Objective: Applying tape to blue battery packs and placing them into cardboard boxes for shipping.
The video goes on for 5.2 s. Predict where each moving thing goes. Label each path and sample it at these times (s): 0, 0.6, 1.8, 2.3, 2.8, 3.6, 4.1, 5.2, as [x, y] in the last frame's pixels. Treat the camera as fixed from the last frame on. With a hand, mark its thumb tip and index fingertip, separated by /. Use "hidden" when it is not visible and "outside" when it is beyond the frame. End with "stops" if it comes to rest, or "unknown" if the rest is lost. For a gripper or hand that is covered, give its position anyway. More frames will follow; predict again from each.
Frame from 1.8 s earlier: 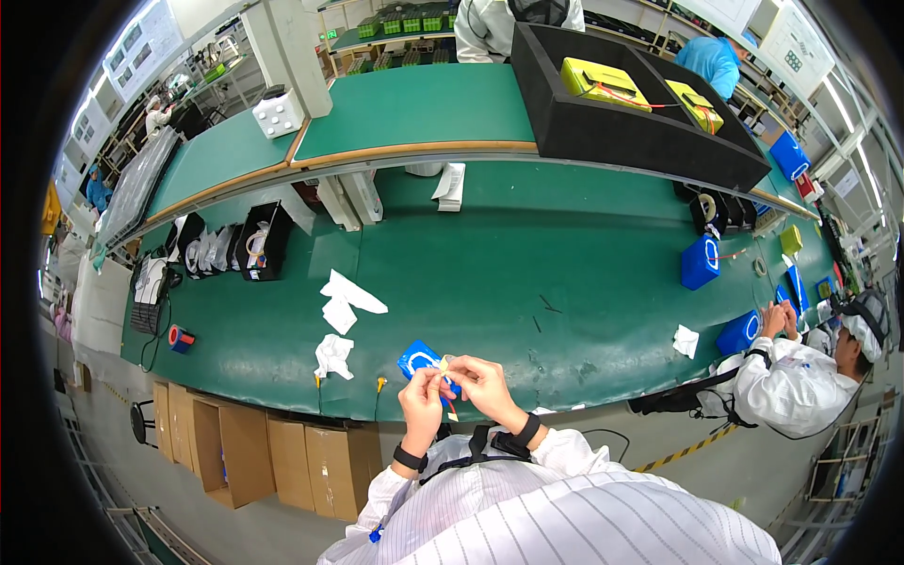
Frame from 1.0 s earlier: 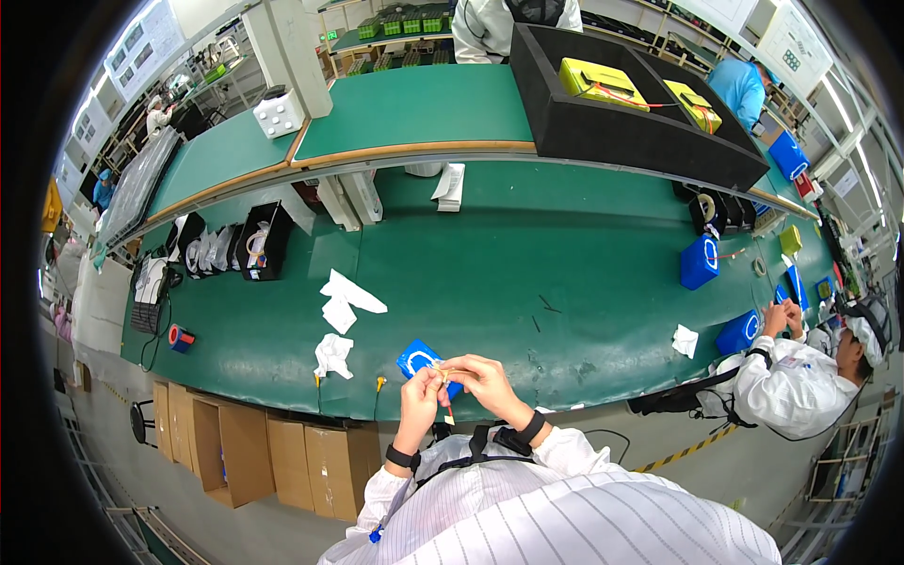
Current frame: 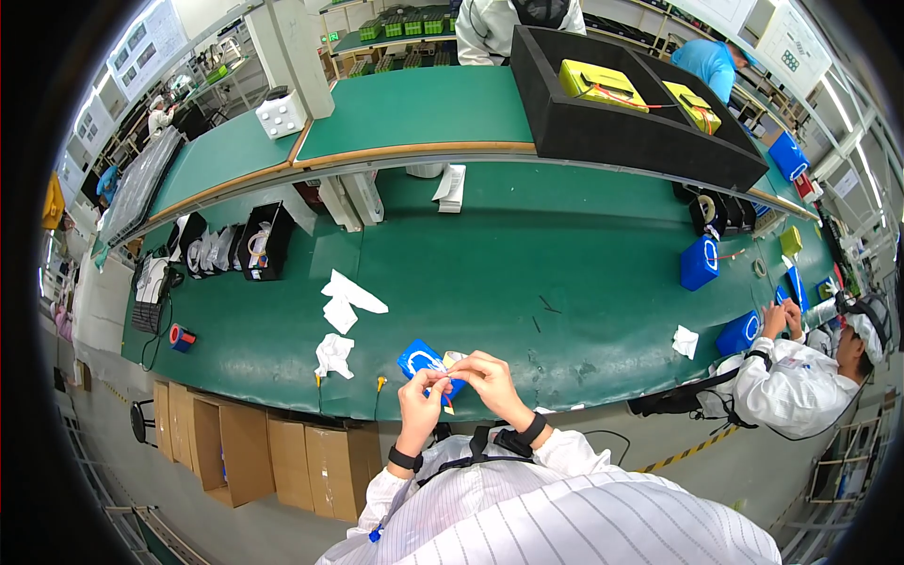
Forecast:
right hand: [457, 375]/[454, 371] [455, 376]/[449, 366] [457, 366]/[452, 346] [458, 371]/[458, 345] [456, 371]/[454, 361] [455, 369]/[450, 366] [444, 375]/[441, 365] [449, 377]/[449, 372]

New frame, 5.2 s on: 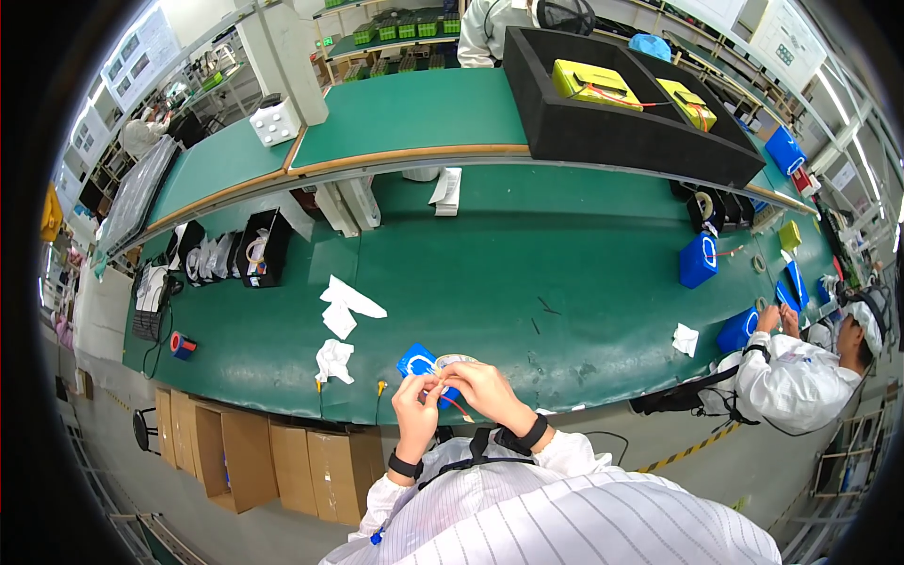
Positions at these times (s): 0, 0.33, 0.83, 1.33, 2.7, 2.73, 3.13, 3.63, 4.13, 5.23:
beige masking tape roll: [455, 367] [454, 372] [461, 376] [467, 379] [539, 356] stops
left hand: [438, 387]/[436, 383] [440, 390]/[435, 386] [437, 387]/[433, 388] [450, 392]/[449, 388] [450, 393]/[447, 381] [450, 391]/[447, 380] [456, 384]/[460, 376] [456, 386]/[460, 379] [453, 385]/[456, 378] [439, 382]/[442, 375]
right hand: [447, 381]/[447, 376] [445, 383]/[443, 377] [445, 384]/[444, 379] [457, 369]/[457, 368] [458, 380]/[456, 347] [459, 378]/[459, 347] [469, 372]/[471, 355] [467, 376]/[467, 371] [464, 379]/[468, 374] [469, 391]/[471, 377]

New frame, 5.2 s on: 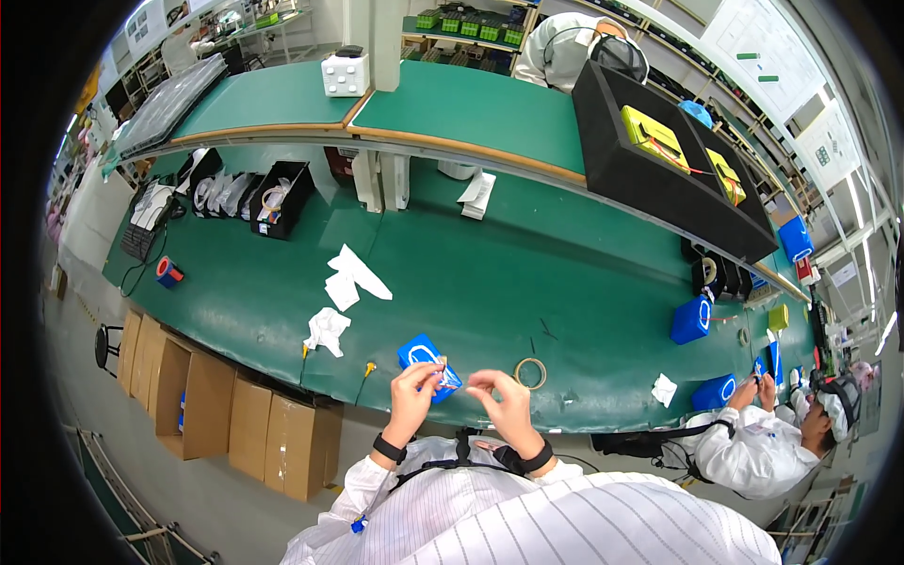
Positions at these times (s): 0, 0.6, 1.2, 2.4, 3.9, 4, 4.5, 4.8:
blue battery pack with wire leads: [427, 366] [430, 370] [434, 375] [363, 469] [162, 380] [165, 375] [191, 378] [202, 379]
left hand: [438, 377]/[443, 370] [425, 351]/[415, 334] [415, 334]/[435, 344] [328, 463]/[341, 452] [188, 410]/[191, 404] [188, 407]/[190, 401] [190, 390]/[192, 382] [186, 406]/[187, 391]
right hand: [469, 392]/[475, 378] [453, 420]/[464, 381] [431, 407]/[458, 377] [371, 489]/[363, 444] [171, 390]/[171, 361] [172, 387]/[172, 359] [199, 390]/[198, 365] [209, 394]/[209, 369]

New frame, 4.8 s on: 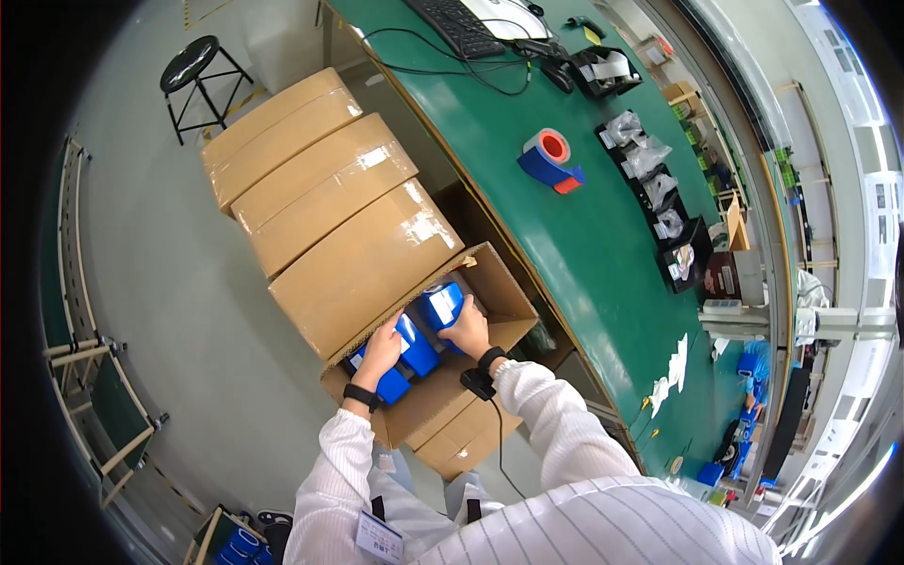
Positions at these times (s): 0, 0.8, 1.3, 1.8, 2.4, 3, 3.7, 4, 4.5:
blue battery pack with wire leads: [444, 309] [426, 314] [431, 314] stops
left hand: [395, 335]/[402, 308] [389, 341]/[395, 314] [404, 352]/[414, 325] [393, 372]/[407, 349] [396, 372]/[410, 350] [401, 373]/[409, 350] [406, 373]/[414, 349] [407, 370]/[414, 346] [419, 366]/[429, 343]
right hand: [439, 334]/[464, 303] [426, 341]/[443, 311] [435, 344]/[446, 306] [428, 352]/[438, 316] [419, 321]/[434, 309] [441, 283]/[446, 283] [440, 295]/[433, 281] [444, 290]/[436, 280] [441, 281]/[441, 286]

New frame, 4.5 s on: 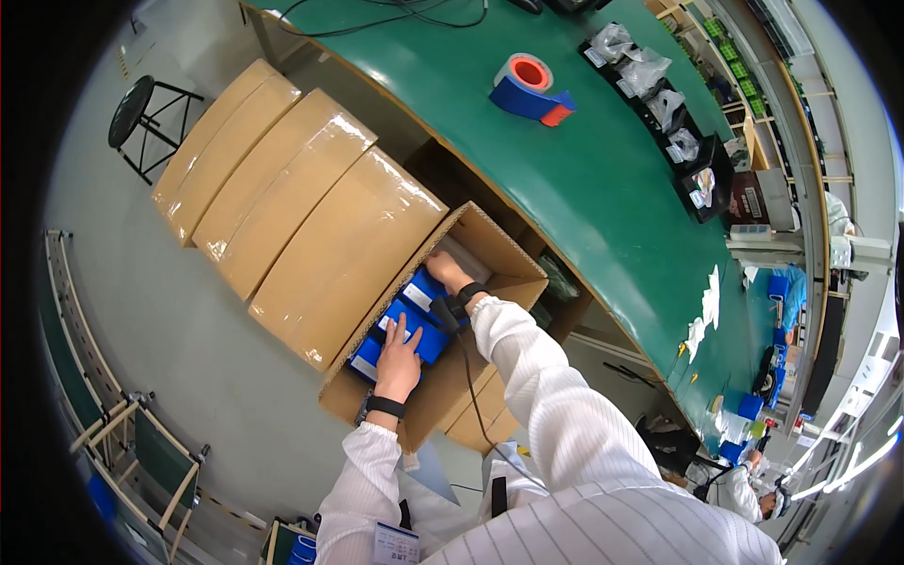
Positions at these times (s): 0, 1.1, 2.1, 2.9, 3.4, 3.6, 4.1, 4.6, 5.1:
left hand: [414, 357]/[419, 330] [397, 363]/[403, 336] [380, 372]/[375, 348] [411, 446]/[384, 426] [418, 443]/[392, 423] [423, 446]/[398, 428] [423, 446]/[402, 425] [379, 361]/[359, 347] [371, 341]/[355, 322]
right hand: [417, 257]/[419, 262] [393, 262]/[400, 258] [540, 412]/[526, 412] [611, 438]/[603, 438] [580, 450]/[572, 448] [593, 536]/[585, 528] unknown

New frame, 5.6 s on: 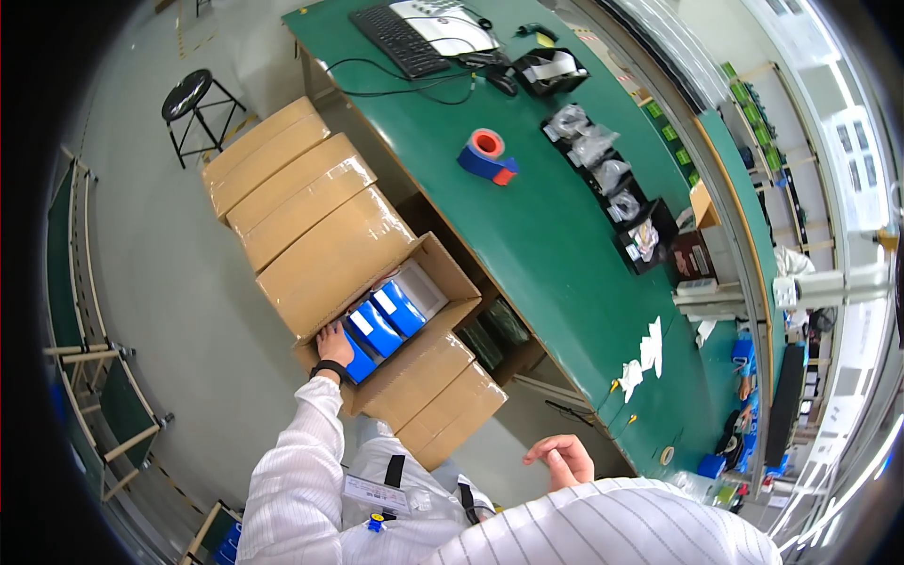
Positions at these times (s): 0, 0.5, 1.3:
left hand: [344, 344]/[336, 321] [324, 389]/[314, 367] [380, 483]/[379, 477]
right hand: [551, 454]/[543, 450] [579, 479]/[575, 470] [542, 556]/[536, 538]

